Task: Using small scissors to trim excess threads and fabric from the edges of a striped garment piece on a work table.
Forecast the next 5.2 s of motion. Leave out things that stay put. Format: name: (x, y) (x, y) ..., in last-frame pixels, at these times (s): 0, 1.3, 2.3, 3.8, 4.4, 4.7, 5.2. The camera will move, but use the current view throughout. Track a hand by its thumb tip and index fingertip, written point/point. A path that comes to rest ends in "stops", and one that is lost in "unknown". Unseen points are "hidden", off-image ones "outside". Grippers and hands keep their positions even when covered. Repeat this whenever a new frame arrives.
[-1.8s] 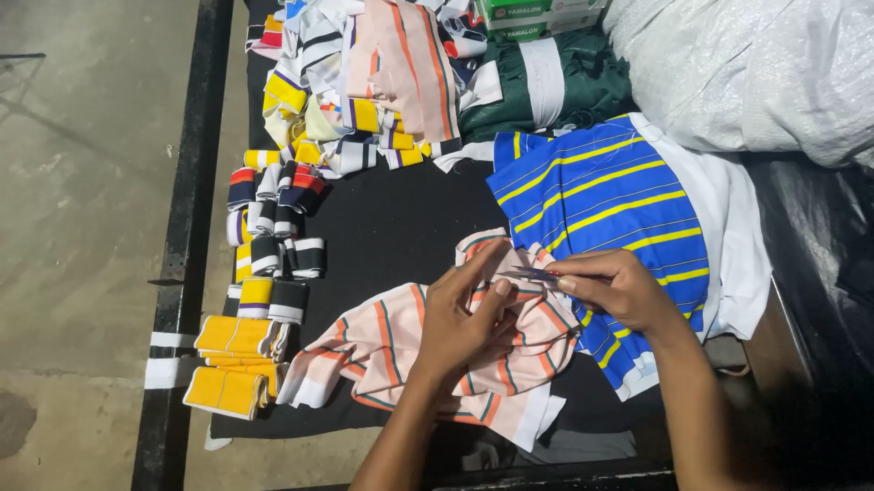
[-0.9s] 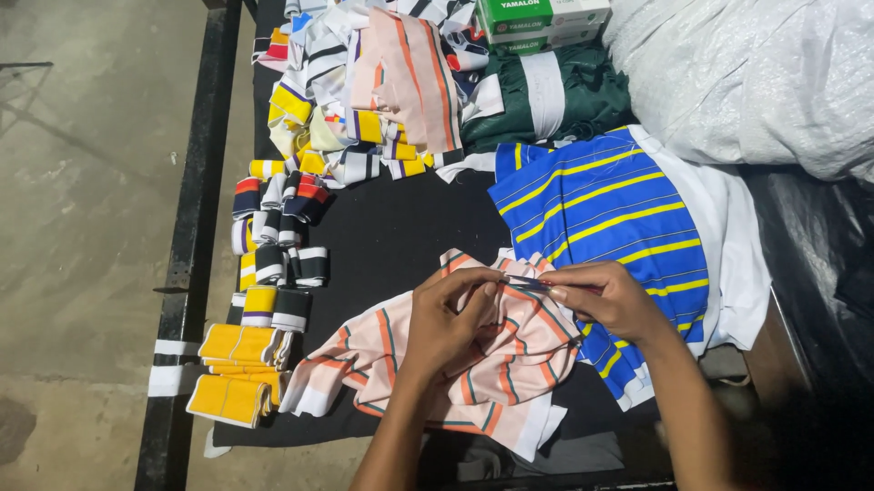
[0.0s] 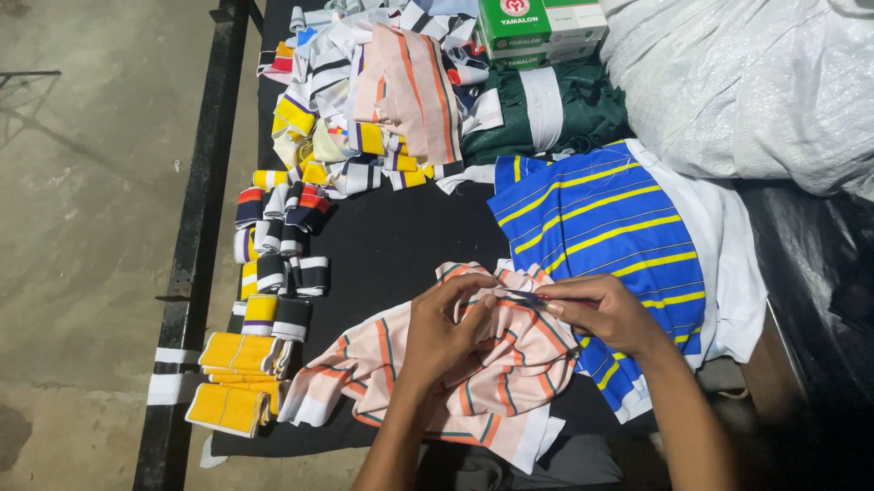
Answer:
small thread scissors: (533, 300) (542, 311) stops
left hand: (494, 297)/(498, 277) (511, 316)/(518, 293) (511, 319)/(519, 292) (513, 317)/(521, 290) (514, 316)/(519, 295) stops
right hand: (553, 307)/(537, 290) (551, 311)/(533, 302) (545, 312)/(527, 303) (543, 312)/(524, 303) (543, 316)/(531, 305) stops

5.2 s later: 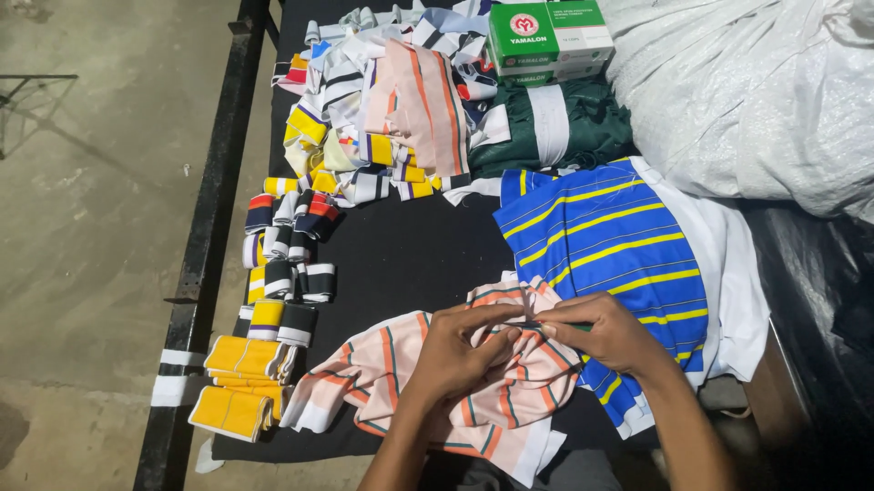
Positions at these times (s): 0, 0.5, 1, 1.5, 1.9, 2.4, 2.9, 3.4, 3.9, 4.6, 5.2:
small thread scissors: (546, 325) (543, 322) (543, 322) (556, 301) (550, 320) (554, 327) (573, 335) (569, 326) (560, 308) (559, 302) (565, 297)
left hand: (518, 330)/(525, 311) (513, 327)/(517, 306) (496, 317)/(511, 298) (510, 316)/(494, 268) (518, 326)/(532, 296) (497, 350)/(521, 280) (494, 340)/(504, 281) (495, 331)/(484, 315) (494, 326)/(512, 307) (518, 335)/(527, 319) (499, 319)/(505, 307)
right hand: (545, 331)/(534, 320) (546, 328)/(534, 318) (561, 322)/(542, 309) (569, 310)/(544, 291) (565, 325)/(536, 312) (560, 331)/(532, 326) (584, 336)/(554, 330) (581, 330)/(550, 322) (571, 312)/(547, 299) (570, 309)/(548, 295) (577, 300)/(551, 288)

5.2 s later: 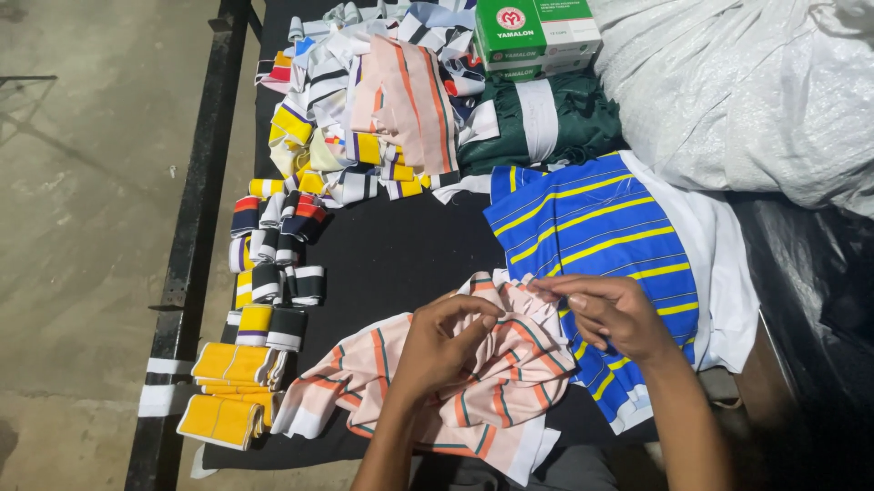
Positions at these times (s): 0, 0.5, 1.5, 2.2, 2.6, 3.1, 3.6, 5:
small thread scissors: (557, 295) (538, 324) stops
left hand: (491, 318)/(497, 306) (501, 324)/(502, 300) (499, 324)/(509, 300) (508, 331)/(511, 305) (507, 327)/(510, 301) (506, 326)/(511, 301) (507, 325)/(512, 298) (514, 327)/(518, 300)
right hand: (570, 298)/(543, 286) (551, 326)/(532, 318) (548, 323)/(531, 312) (544, 325)/(528, 314) (549, 323)/(532, 315) (542, 321)/(525, 312) stops

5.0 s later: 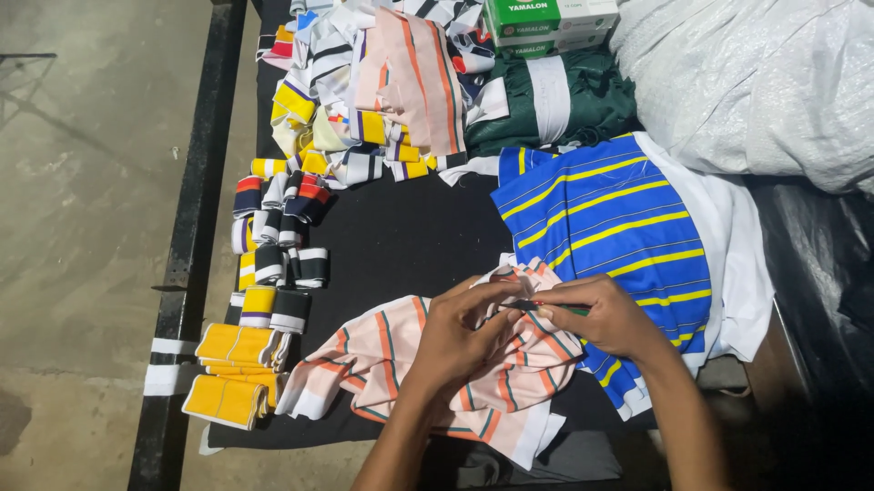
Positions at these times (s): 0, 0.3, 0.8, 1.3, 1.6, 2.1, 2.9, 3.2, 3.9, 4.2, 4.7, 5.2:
left hand: (522, 313)/(527, 285) (518, 309)/(521, 281) (520, 314)/(525, 282) (515, 314)/(522, 283) (500, 306)/(517, 298) (509, 324)/(515, 301) (512, 328)/(521, 304) (513, 329)/(522, 305) (520, 332)/(531, 307) (518, 331)/(530, 306) (518, 329)/(529, 304) (510, 327)/(522, 299)

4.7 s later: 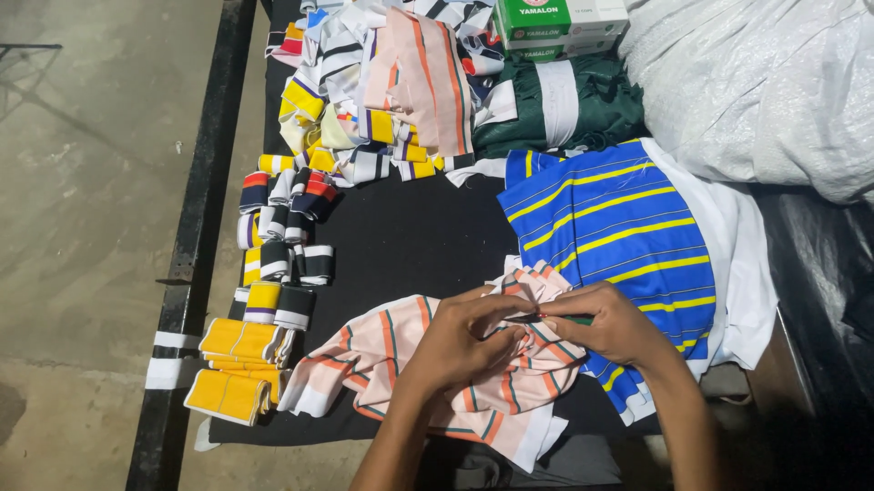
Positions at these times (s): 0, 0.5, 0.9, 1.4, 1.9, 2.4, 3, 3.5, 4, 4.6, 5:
small thread scissors: (549, 318) (550, 316) (559, 305) (556, 312) (567, 316) (586, 320) (576, 303) (567, 301) (579, 293) (555, 305) (553, 303)
left hand: (523, 332)/(536, 307) (516, 329)/(529, 302) (502, 327)/(524, 296) (529, 340)/(547, 324) (523, 310)/(512, 298) (471, 276)/(468, 306) (487, 305)/(510, 274) (505, 331)/(537, 330) (529, 327)/(532, 311) (522, 306)/(518, 277) (524, 308)/(522, 280)
right hand: (548, 319)/(528, 307) (555, 318)/(536, 309) (572, 311)/(554, 296) (573, 316)/(546, 301) (577, 322)/(547, 312) (603, 325)/(570, 315) (592, 305)/(564, 294) (585, 306)/(558, 294) (597, 297)/(571, 282) (574, 313)/(555, 298) (566, 309)/(548, 295)

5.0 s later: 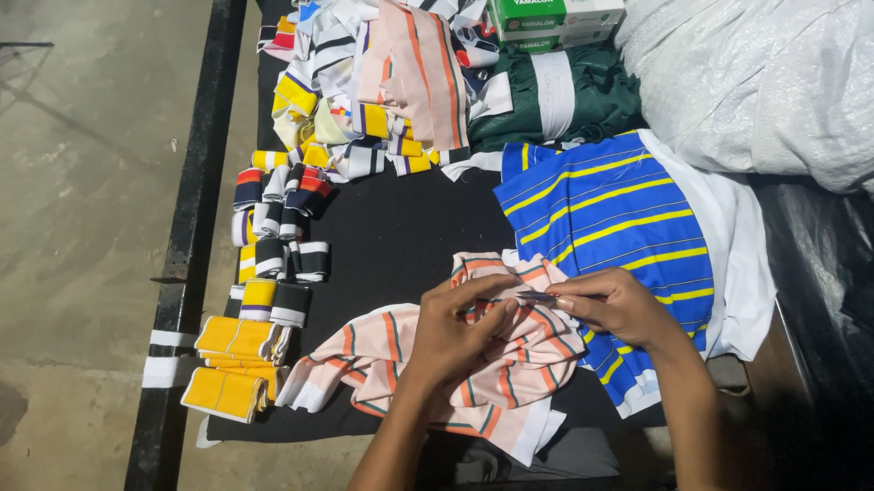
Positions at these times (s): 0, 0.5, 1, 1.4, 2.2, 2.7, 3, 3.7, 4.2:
left hand: (519, 303)/(517, 274) (523, 307)/(523, 278) (524, 308)/(526, 281) (523, 306)/(521, 277) (528, 310)/(528, 277) (530, 312)/(527, 278) (534, 316)/(534, 281) stops

